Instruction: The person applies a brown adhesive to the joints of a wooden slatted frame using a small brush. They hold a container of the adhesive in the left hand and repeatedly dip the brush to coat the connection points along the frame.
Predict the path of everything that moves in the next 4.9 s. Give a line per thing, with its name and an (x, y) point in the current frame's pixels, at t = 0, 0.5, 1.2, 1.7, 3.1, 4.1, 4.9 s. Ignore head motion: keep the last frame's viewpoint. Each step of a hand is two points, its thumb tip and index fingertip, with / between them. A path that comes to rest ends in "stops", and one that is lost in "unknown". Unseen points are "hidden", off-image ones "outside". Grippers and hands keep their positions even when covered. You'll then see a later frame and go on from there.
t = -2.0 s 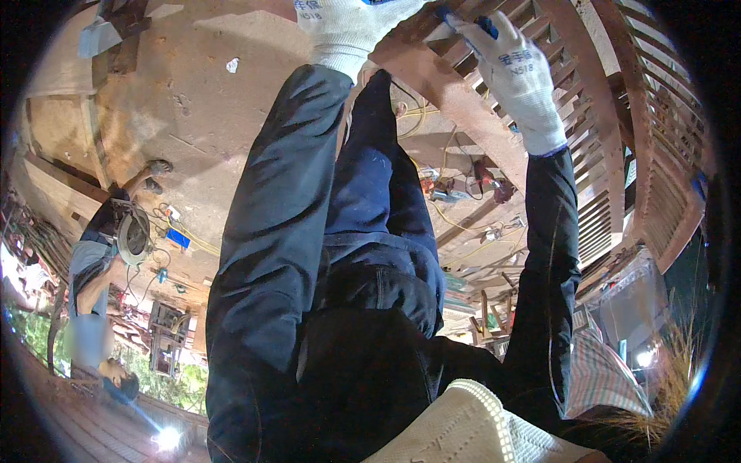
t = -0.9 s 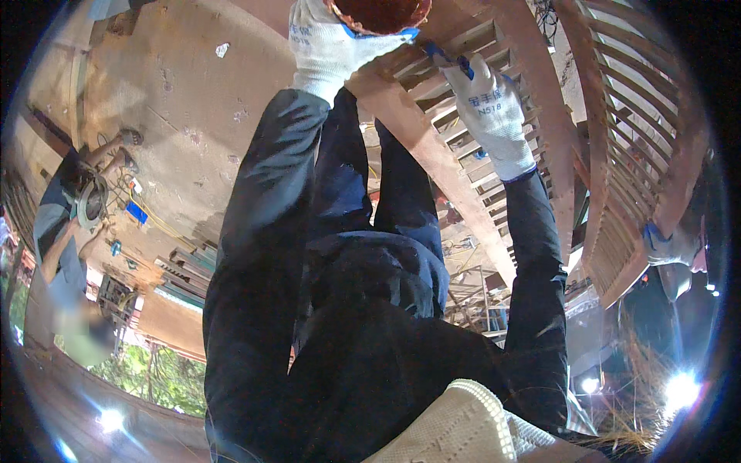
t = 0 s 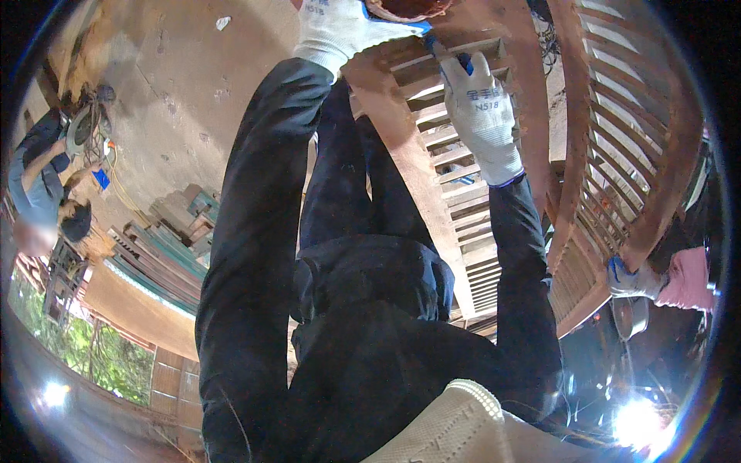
round container of brown adhesive: (406, 7) outside outside outside (409, 6) outside outside
small flat applicator brush: (430, 41) outside outside (486, 31) (450, 57) (474, 38) (464, 52)
left hand: (419, 25)/outside (379, 4)/outside (388, 12)/outside (401, 22)/outside (420, 20)/outside stops
right hand: (454, 79)/(439, 51) (466, 9)/outside outside (505, 36)/(488, 29) (471, 86)/(463, 69) (492, 73)/(486, 50) (483, 82)/(471, 56)

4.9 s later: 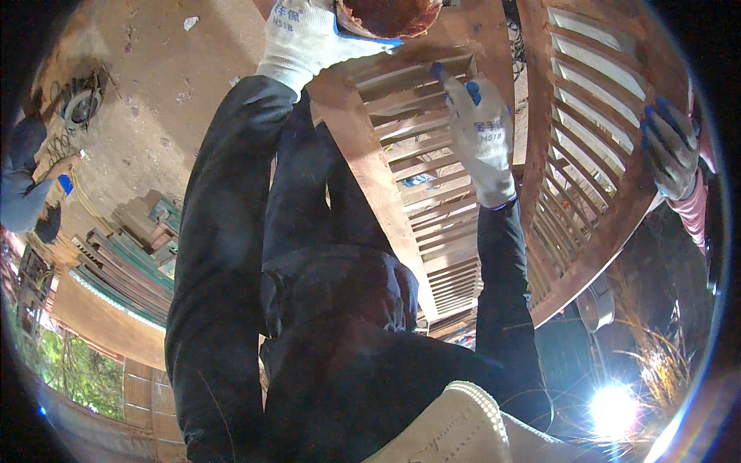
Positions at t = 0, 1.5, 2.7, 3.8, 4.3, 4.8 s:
small flat applicator brush: (437, 69) (450, 50) (448, 61) (474, 49) (481, 52) (474, 55)
right hand: (452, 100)/(443, 75) (483, 61)/(468, 62) (457, 90)/(449, 68) (478, 79)/(475, 56) (486, 80)/(487, 54) (480, 88)/(481, 61)

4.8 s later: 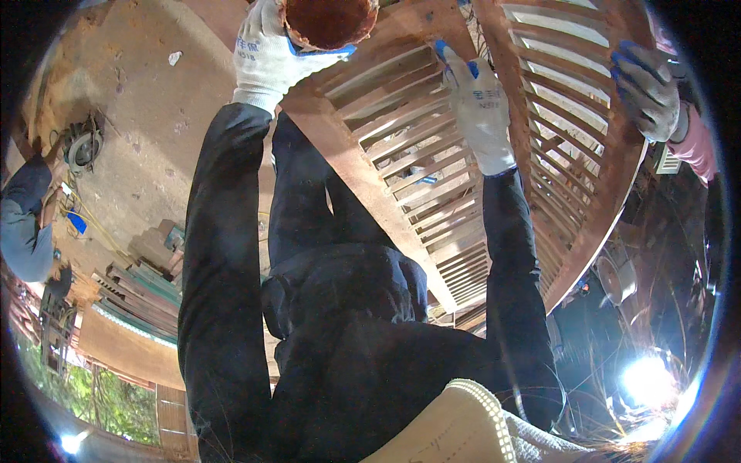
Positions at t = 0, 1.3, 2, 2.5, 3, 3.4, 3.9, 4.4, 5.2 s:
round container of brown adhesive: (329, 19) outside outside (125, 17) (145, 38) (187, 55) (232, 10) outside outside
small flat applicator brush: (437, 45) (414, 175) hidden (101, 58) (98, 99) (171, 134) (222, 139) (301, 106) (298, 72)
left hand: (343, 49)/outside (337, 32)/outside unknown
right hand: (449, 76)/(444, 49) (421, 190)/(416, 166) (64, 75)/(90, 25) (81, 87)/(106, 64) (103, 128)/(133, 104) (178, 154)/(176, 139) (219, 156)/(216, 134) (280, 127)/(300, 114) (274, 107)/(292, 85)

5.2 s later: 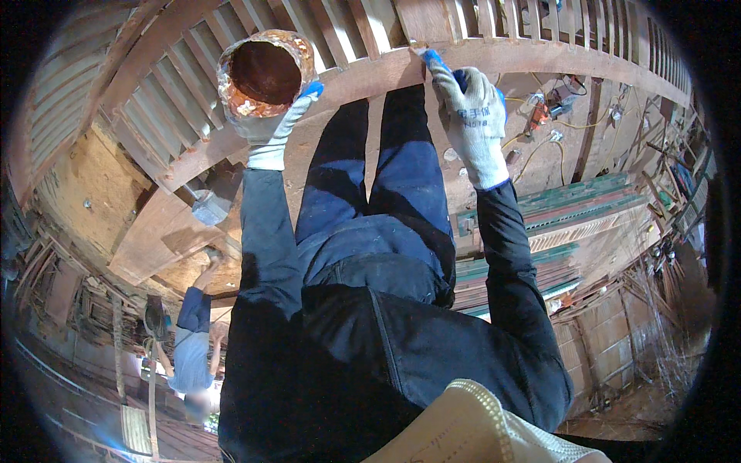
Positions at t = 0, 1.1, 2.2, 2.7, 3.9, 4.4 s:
round container of brown adhesive: (266, 79) (263, 80) (262, 79) (261, 79) (287, 94) (313, 68)
small flat applicator brush: (421, 52) (459, 49) (443, 64) (449, 55) (479, 84) hidden
left hand: (300, 90)/(261, 68) (306, 92)/(250, 68) (303, 88)/(251, 64) (305, 93)/(257, 68) (270, 113)/(273, 67) (343, 91)/(296, 55)
right hand: (445, 85)/(433, 63) (471, 85)/(466, 64) (459, 97)/(451, 72) (464, 92)/(457, 67) (486, 108)/(482, 83) (426, 76)/(423, 48)

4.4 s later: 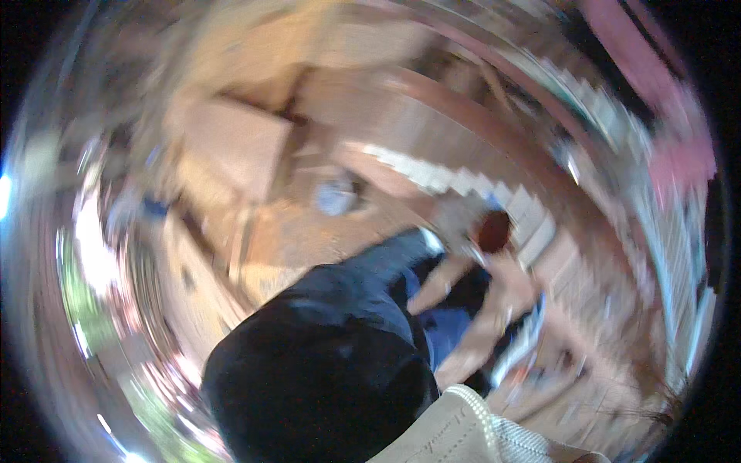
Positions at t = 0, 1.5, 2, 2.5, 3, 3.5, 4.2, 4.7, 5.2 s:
round container of brown adhesive: (490, 230) (517, 235) (482, 239) (469, 233) (465, 236) hidden hidden (472, 242) (477, 239)
small flat applicator brush: hidden hidden (586, 262) (590, 236) (579, 240) (590, 234) (581, 235) (582, 233) (576, 234)
left hand: (484, 256)/(493, 216) (500, 233)/(504, 208) (475, 246)/(485, 209) (466, 225)/(475, 204) (460, 243)/(469, 205) unknown
right hand: (527, 296)/(537, 283) (529, 253)/(547, 231) (572, 284)/(585, 268) (576, 263)/(588, 249) (572, 266)/(584, 247) (577, 260)/(588, 242) (569, 260)/(581, 239) stops

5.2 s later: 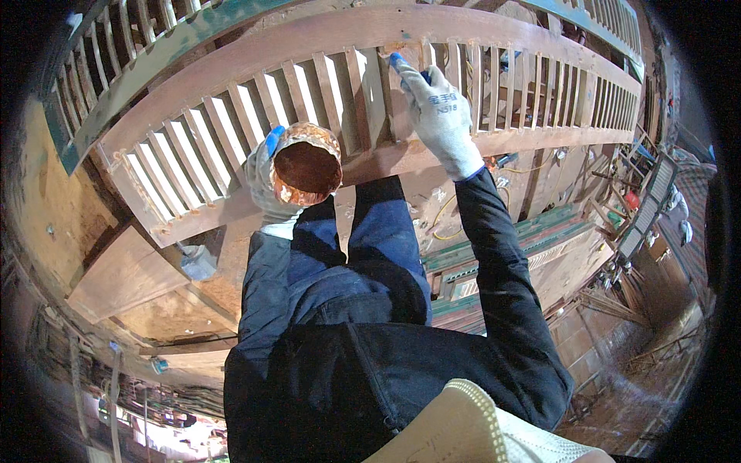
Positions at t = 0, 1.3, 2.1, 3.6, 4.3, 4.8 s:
round container of brown adhesive: (306, 166) (297, 167) (300, 169) (305, 163) (313, 151) (314, 148)
small flat applicator brush: (393, 57) (401, 38) (411, 36) (416, 35) (421, 31) (410, 35)
left hand: (320, 178)/(274, 138) (275, 177)/(284, 136) (267, 182)/(277, 138) (326, 181)/(276, 134) (331, 165)/(283, 126) (326, 163)/(281, 127)
right hand: (411, 90)/(398, 59) (420, 71)/(410, 42) (426, 71)/(419, 41) (431, 66)/(423, 38) (436, 60)/(424, 33) (433, 65)/(418, 38)

